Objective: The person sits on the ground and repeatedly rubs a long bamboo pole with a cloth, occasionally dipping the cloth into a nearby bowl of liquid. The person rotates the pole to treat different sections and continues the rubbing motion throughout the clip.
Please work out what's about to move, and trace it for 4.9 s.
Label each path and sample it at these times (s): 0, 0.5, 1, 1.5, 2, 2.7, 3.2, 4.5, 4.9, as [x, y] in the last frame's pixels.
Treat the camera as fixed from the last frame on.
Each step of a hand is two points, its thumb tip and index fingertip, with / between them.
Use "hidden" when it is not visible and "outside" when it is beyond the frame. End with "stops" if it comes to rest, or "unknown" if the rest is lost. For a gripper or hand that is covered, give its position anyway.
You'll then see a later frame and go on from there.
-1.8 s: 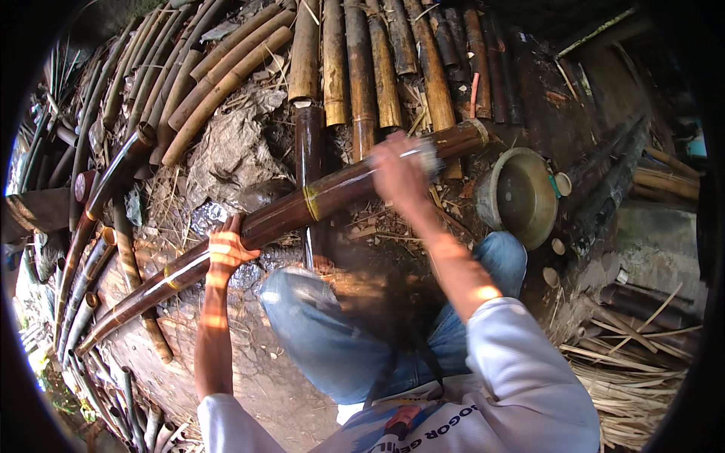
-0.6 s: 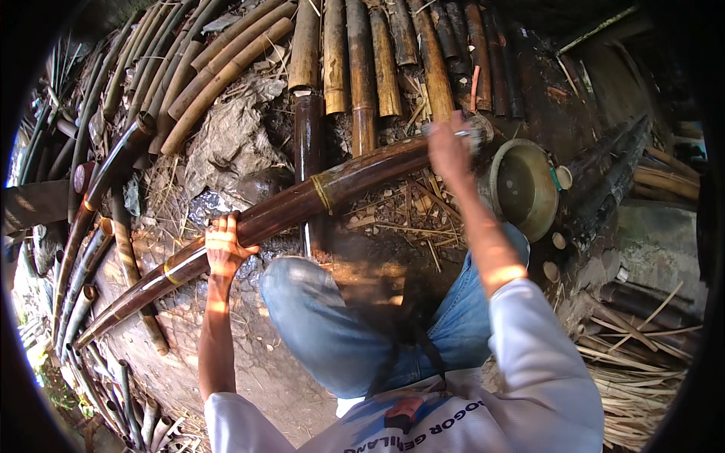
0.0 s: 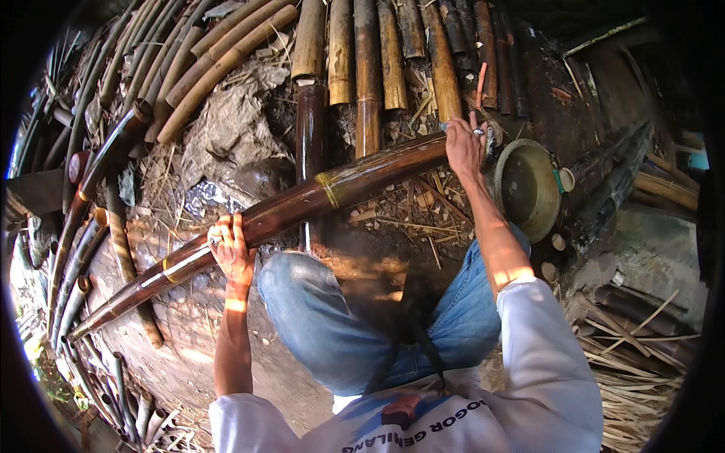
long glossy dark brown bamboo pole: [266, 219] [257, 223] [257, 221] [261, 220] [258, 222] [270, 222] [267, 218] [262, 205] [260, 202]
small gray scrubbing cloth: [483, 138] [390, 165] [407, 163] [467, 140] [482, 134] [409, 161] [437, 150] [447, 137] [378, 153]
left hand: [253, 248]/[234, 213] [193, 354]/[163, 328] [263, 234]/[240, 205] [281, 239]/[255, 195] [282, 238]/[256, 197] [273, 247]/[255, 207] [269, 245]/[252, 207] [275, 224]/[252, 182] [272, 234]/[243, 183]
right hand: [434, 127]/[437, 118] [343, 169]/[342, 161] [358, 156]/[360, 155] [424, 129]/[424, 132] [435, 122]/[437, 121] [364, 163]/[371, 161] [394, 145]/[397, 146] [400, 127]/[405, 125] [338, 149]/[341, 133]

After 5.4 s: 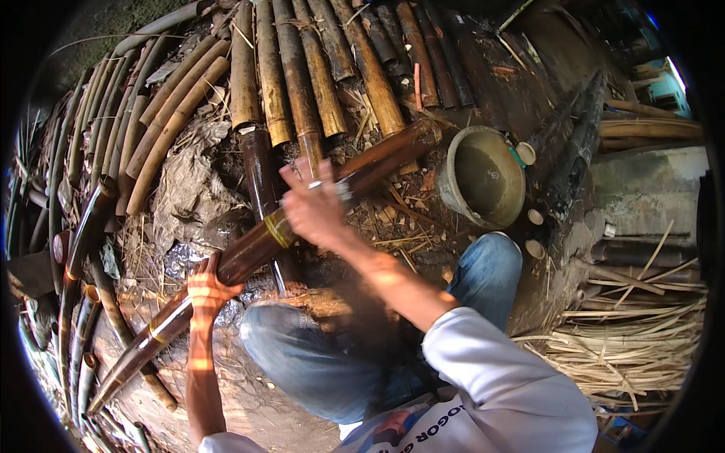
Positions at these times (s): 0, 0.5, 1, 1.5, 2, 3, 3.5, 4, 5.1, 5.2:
long glossy dark brown bamboo pole: [234, 263] [234, 276] [229, 264] [230, 256] [228, 252] [229, 259] [230, 258] [226, 253] [222, 249] [218, 243]
small gray scrubbing cloth: [334, 194] [439, 134] [417, 136] [421, 138] [435, 136] [416, 143] [431, 111] [423, 108] [408, 128] [359, 143]
left hand: [241, 286]/[216, 252] [243, 301]/[211, 267] [238, 282]/[213, 250] [239, 274]/[211, 245] [238, 273]/[209, 243] [226, 288]/[205, 249] [231, 283]/[210, 246] [231, 275]/[207, 240] [230, 275]/[211, 237] [223, 268]/[204, 230]
right hand: [304, 191]/[305, 183] [407, 134]/[410, 119] [415, 122]/[428, 104] [418, 118]/[429, 101] [445, 112]/[452, 102] [366, 143]/[377, 132] [417, 110]/[416, 97] [417, 108]/[418, 92] [373, 120]/[372, 109] [319, 147]/[319, 133]

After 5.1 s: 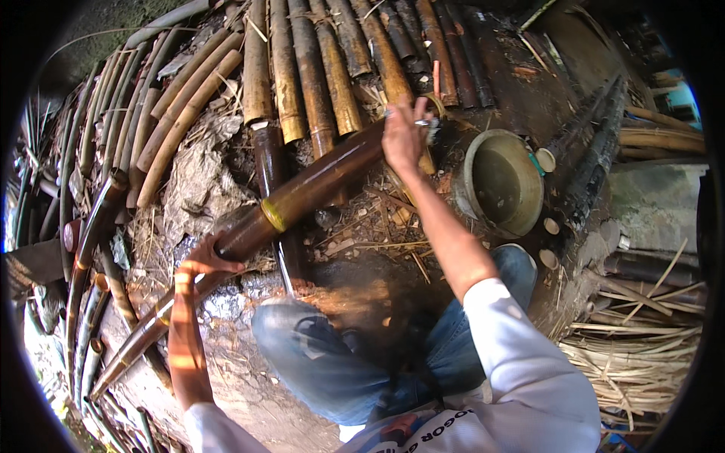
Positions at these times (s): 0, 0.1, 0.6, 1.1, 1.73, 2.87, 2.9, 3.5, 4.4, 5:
long glossy dark brown bamboo pole: [231, 245] [227, 239] [226, 242] [224, 240] [227, 242] [225, 261] [227, 259] [230, 262] [275, 236] [273, 229]
small gray scrubbing cloth: [426, 128] [375, 142] [417, 105] [305, 162] [473, 120] hidden hidden hidden hidden hidden
left hand: [239, 272]/[221, 232] [232, 265]/[214, 225] [233, 259]/[206, 227] [225, 257]/[205, 226] [235, 254]/[210, 220] [251, 259]/[217, 243] [244, 260]/[216, 247] [161, 306]/[173, 296] [206, 324]/[201, 280] [191, 325]/[190, 279]
right hand: [390, 118]/[389, 107] [333, 145]/[333, 131] [376, 107]/[373, 95] [266, 178]/[263, 158] [475, 103]/[476, 93] [418, 86]/[431, 60] [420, 89]/[432, 64] [439, 132]/[407, 95] [516, 109]/[515, 81] [528, 139]/[519, 106]

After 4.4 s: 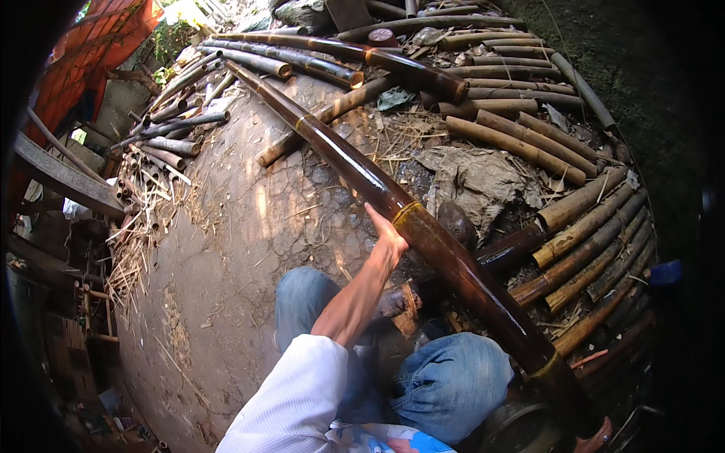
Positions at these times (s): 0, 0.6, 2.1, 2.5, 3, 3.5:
long glossy dark brown bamboo pole: [447, 258] [453, 256] [411, 209] [400, 89] [334, 50] [334, 50]
left hand: [364, 204]/[407, 198] [362, 189]/[405, 186] [352, 137]/[359, 145] [259, 212]/[269, 215] [309, 196]/[315, 199] [411, 164]/[405, 162]
right hand: [583, 426]/[604, 415] [558, 445]/[585, 427] [518, 423]/[543, 400] [538, 224]/[558, 193] [386, 136]/[390, 123] [527, 256]/[529, 254]

